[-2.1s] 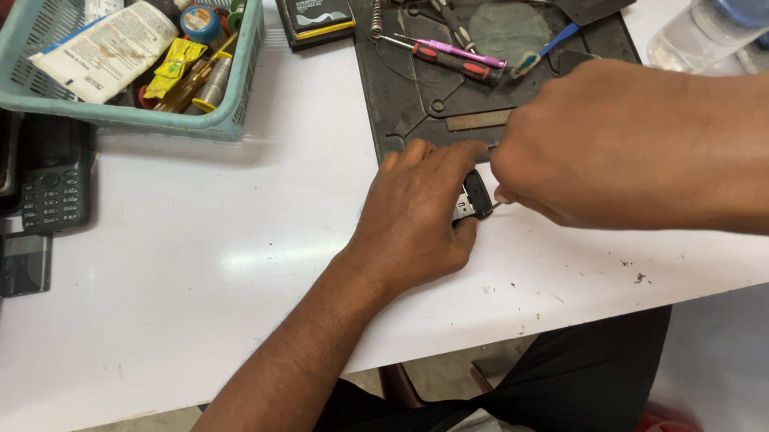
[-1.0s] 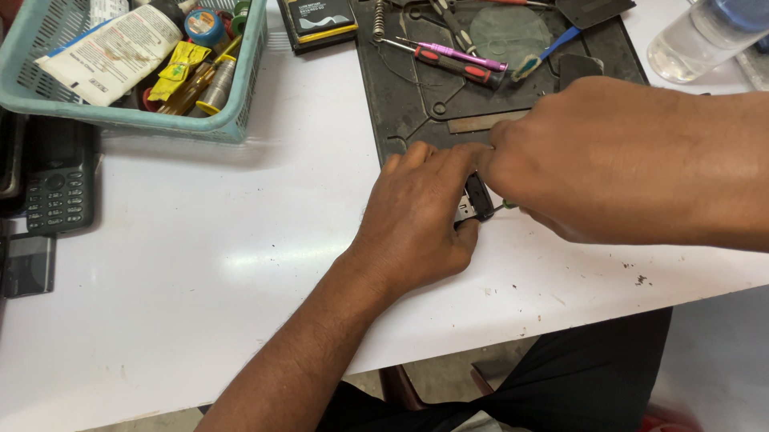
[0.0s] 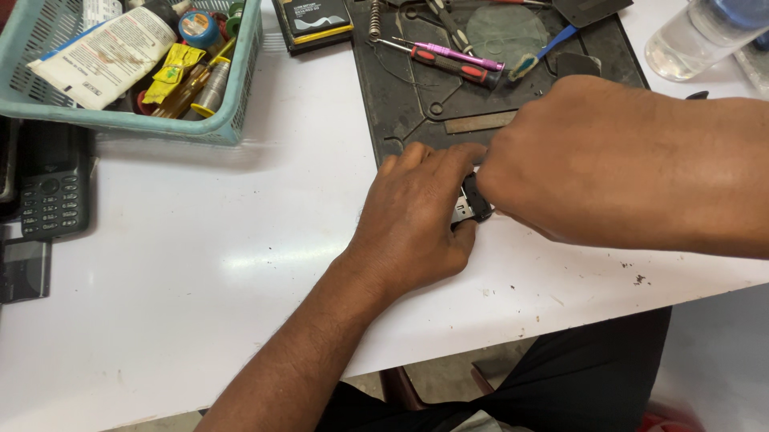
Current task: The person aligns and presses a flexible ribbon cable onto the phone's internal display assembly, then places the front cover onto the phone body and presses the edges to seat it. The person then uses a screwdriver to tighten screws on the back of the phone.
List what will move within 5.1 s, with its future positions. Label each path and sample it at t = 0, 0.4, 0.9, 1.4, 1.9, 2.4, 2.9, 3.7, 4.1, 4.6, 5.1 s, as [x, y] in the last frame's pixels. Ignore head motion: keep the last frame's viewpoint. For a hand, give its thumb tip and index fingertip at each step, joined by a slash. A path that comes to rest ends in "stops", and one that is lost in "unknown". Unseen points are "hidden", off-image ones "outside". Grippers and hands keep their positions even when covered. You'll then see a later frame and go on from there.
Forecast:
black phone with open back: [465, 204] [467, 201] [428, 204] [424, 209] [425, 209] [430, 212] [441, 211] [442, 208] [444, 207] [439, 205] [443, 226]
green and black screwdriver: [538, 171] [569, 142] [640, 159] [532, 93] [529, 85] [545, 173] [496, 224] [502, 215] [555, 214] [489, 225] [551, 178]
left hand: [461, 229]/[479, 153] [464, 226]/[476, 147] [428, 210]/[435, 145] [411, 214]/[421, 178] [418, 216]/[426, 176] [428, 243]/[419, 189] [439, 242]/[434, 192] [428, 242]/[438, 159] [422, 233]/[438, 164] [415, 238]/[422, 170] [403, 244]/[433, 201]
right hand: [547, 193]/[568, 181] [560, 188]/[575, 148] [618, 178]/[634, 176] [528, 111]/[531, 97] [531, 102]/[532, 91] [522, 187]/[528, 197] [499, 238]/[484, 217] [501, 227]/[492, 208] [531, 234]/[534, 220] [501, 238]/[508, 228] [538, 200]/[541, 204]

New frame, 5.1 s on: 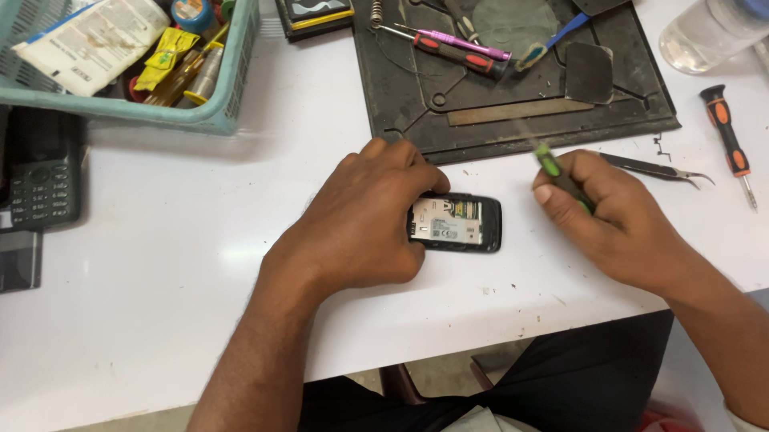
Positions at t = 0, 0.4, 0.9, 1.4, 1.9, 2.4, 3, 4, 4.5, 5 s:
black phone with open back: [445, 221] [437, 236] [442, 231] [453, 231] [457, 226] [451, 226] [480, 209] [482, 209] [484, 208] [453, 211]
green and black screwdriver: [556, 173] [513, 206] [505, 200] [523, 222] [524, 237] [639, 208] [612, 201] [568, 230] [547, 221] [503, 236]
left hand: [403, 238]/[434, 196] [386, 247]/[435, 208] [393, 237]/[417, 206] [404, 229]/[431, 189] [437, 241]/[439, 183] [398, 274]/[426, 195] [431, 243]/[444, 190] [425, 241]/[448, 187] [429, 243]/[455, 187] [434, 244]/[455, 191]
right hand: [542, 196]/[545, 200] [505, 227]/[501, 220] [493, 223]/[502, 224] [510, 245]/[504, 248] [521, 257]/[518, 236] [627, 233]/[630, 202] [606, 212]/[599, 186] [548, 237]/[542, 223] [519, 235]/[522, 223] [489, 261]/[494, 228]

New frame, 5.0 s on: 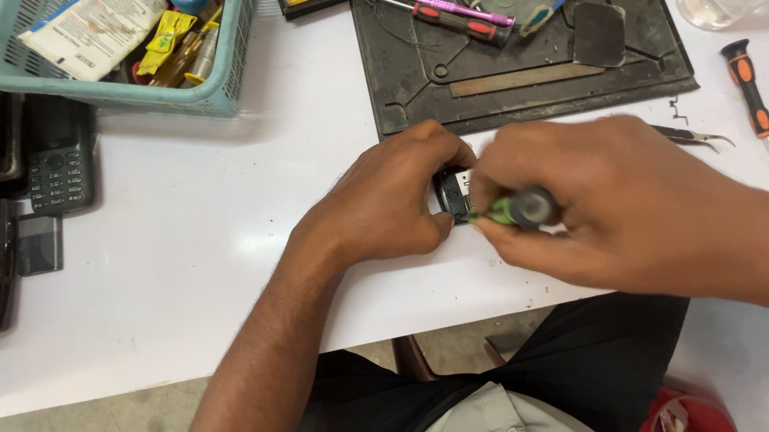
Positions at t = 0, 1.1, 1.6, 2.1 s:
black phone with open back: [460, 188] [454, 202] [451, 205] [448, 207]
left hand: [442, 222]/[462, 168] [435, 225]/[462, 172] [440, 224]/[456, 174] [433, 225]/[452, 181]
right hand: [496, 235]/[501, 202] [527, 205]/[510, 188] [535, 212]/[549, 194] [543, 214]/[557, 192]

